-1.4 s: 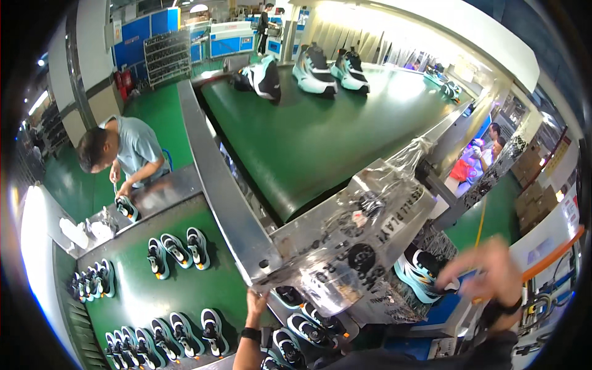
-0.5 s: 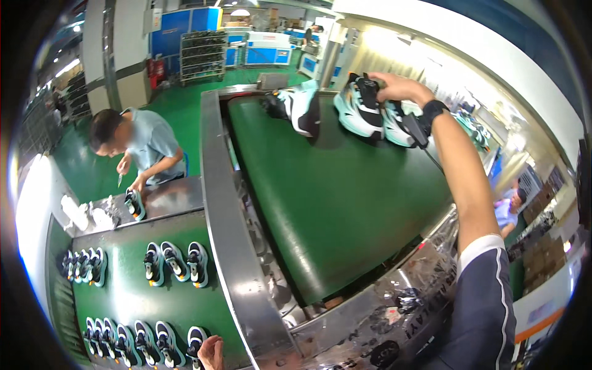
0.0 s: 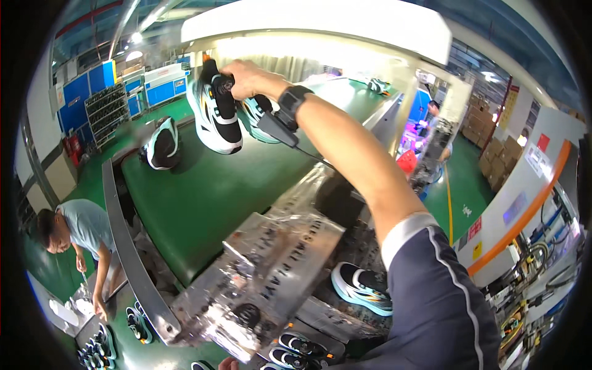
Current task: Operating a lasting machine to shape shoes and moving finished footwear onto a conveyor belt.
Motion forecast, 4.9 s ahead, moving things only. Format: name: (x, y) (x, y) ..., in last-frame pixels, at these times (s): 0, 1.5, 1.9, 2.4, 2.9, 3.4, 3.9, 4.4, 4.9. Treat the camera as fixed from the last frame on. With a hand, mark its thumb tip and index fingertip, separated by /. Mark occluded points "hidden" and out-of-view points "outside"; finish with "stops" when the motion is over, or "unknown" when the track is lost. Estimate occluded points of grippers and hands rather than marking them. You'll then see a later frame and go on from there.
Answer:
black and mint sneaker: (216, 109) outside outside outside outside outside outside outside outside
left hand: (234, 364)/(231, 359) outside outside outside outside outside outside outside outside
right hand: (234, 93)/(222, 83) outside outside (378, 358)/(363, 357) (402, 317)/(401, 306) (391, 303)/(387, 301) (396, 299)/(393, 298) outside outside

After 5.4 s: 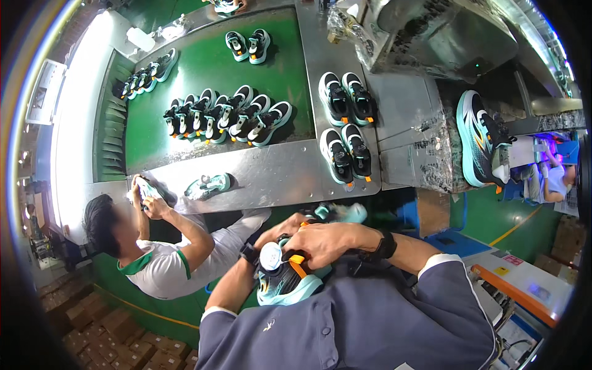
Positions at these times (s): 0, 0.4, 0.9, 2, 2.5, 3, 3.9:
black and mint sneaker: (335, 216) (333, 206) (338, 208) (278, 230) (281, 227) (284, 227) (292, 224)
pair of black and mint sneakers with tag: (289, 276) (313, 285) (324, 291) (245, 294) (254, 295) (260, 295) (273, 291)
pair of black and mint sneakers: (345, 154) (345, 154) (345, 154) (344, 168) (356, 149) stops
left hand: (306, 243)/(313, 233) (302, 251)/(308, 240) (303, 263)/(308, 250) (266, 250)/(266, 252) (271, 255)/(275, 253) (275, 254)/(279, 252) (286, 249)/(289, 250)
right hand: (308, 265)/(292, 260) (321, 271)/(298, 269) (326, 276)/(297, 285) (351, 159)/(357, 158) (356, 124)/(359, 108) (355, 120)/(356, 105) (358, 118)/(351, 103)

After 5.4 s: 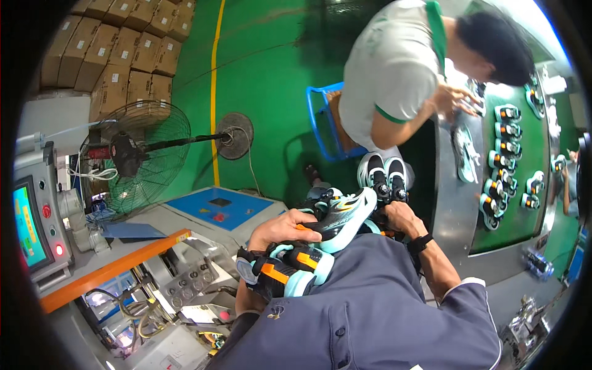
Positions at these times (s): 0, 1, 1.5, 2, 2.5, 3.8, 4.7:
black and mint sneaker: (340, 218) (245, 36) outside outside outside outside outside
pair of black and mint sneakers with tag: (290, 270) (210, 67) (209, 11) outside outside outside outside
pair of black and mint sneakers: (383, 181) (275, 36) outside outside outside outside outside
left hand: (319, 239)/(318, 235) (229, 45)/(231, 56) outside/(227, 7) outside outside outside outside
right hand: (386, 221)/(383, 216) (301, 67)/(301, 67) (283, 13)/(282, 16) outside outside outside outside

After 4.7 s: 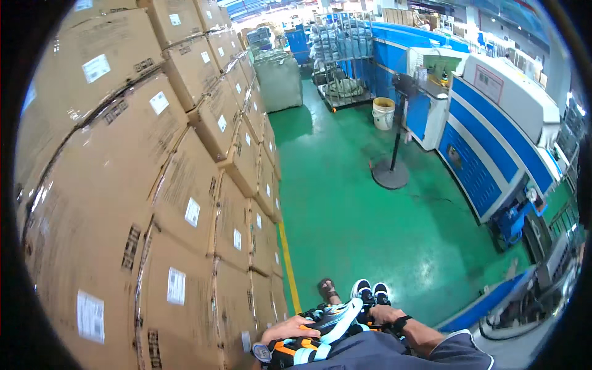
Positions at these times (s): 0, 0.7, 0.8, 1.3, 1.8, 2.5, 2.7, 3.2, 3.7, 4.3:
black and mint sneaker: (335, 320) (310, 134) (304, 120) (298, 86) (288, 68) (290, 58) (291, 56) (291, 53) (285, 54) (290, 52)
pair of black and mint sneakers with tag: (296, 352) (289, 146) (285, 130) (284, 90) (280, 70) (285, 59) (287, 56) (285, 52) stops
pair of black and mint sneakers: (371, 298) (331, 144) (327, 137) (318, 99) (304, 81) (303, 69) (304, 67) (303, 64) stops
left hand: (318, 334)/(318, 332) (298, 135)/(298, 143) (297, 120)/(296, 129) (291, 86)/(292, 90) (285, 68)/(286, 70) (288, 58)/(288, 59) (289, 55)/(289, 57) (288, 52)/(288, 54) (285, 52)/(284, 54) (289, 50)/(289, 52)
right hand: (376, 324)/(370, 320) (336, 158)/(334, 157) (334, 147)/(332, 147) (319, 103)/(317, 105) (307, 82)/(305, 83) (306, 70)/(305, 71) (306, 67)/(306, 68) (303, 65)/(304, 66) stops

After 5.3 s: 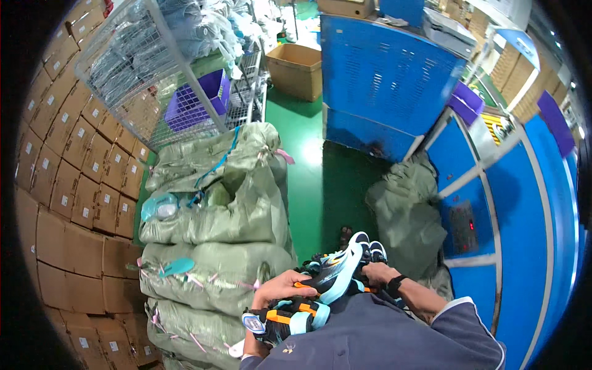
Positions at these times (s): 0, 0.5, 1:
black and mint sneaker: (335, 271) (303, 123) (264, 82)
pair of black and mint sneakers with tag: (291, 318) (277, 157) (250, 100)
pair of black and mint sneakers: (369, 253) (341, 143) (290, 100)
left hand: (314, 293)/(315, 293) (291, 135)/(294, 139) (258, 90)/(260, 91)
right hand: (371, 283)/(368, 278) (351, 162)/(348, 162) (298, 108)/(297, 110)

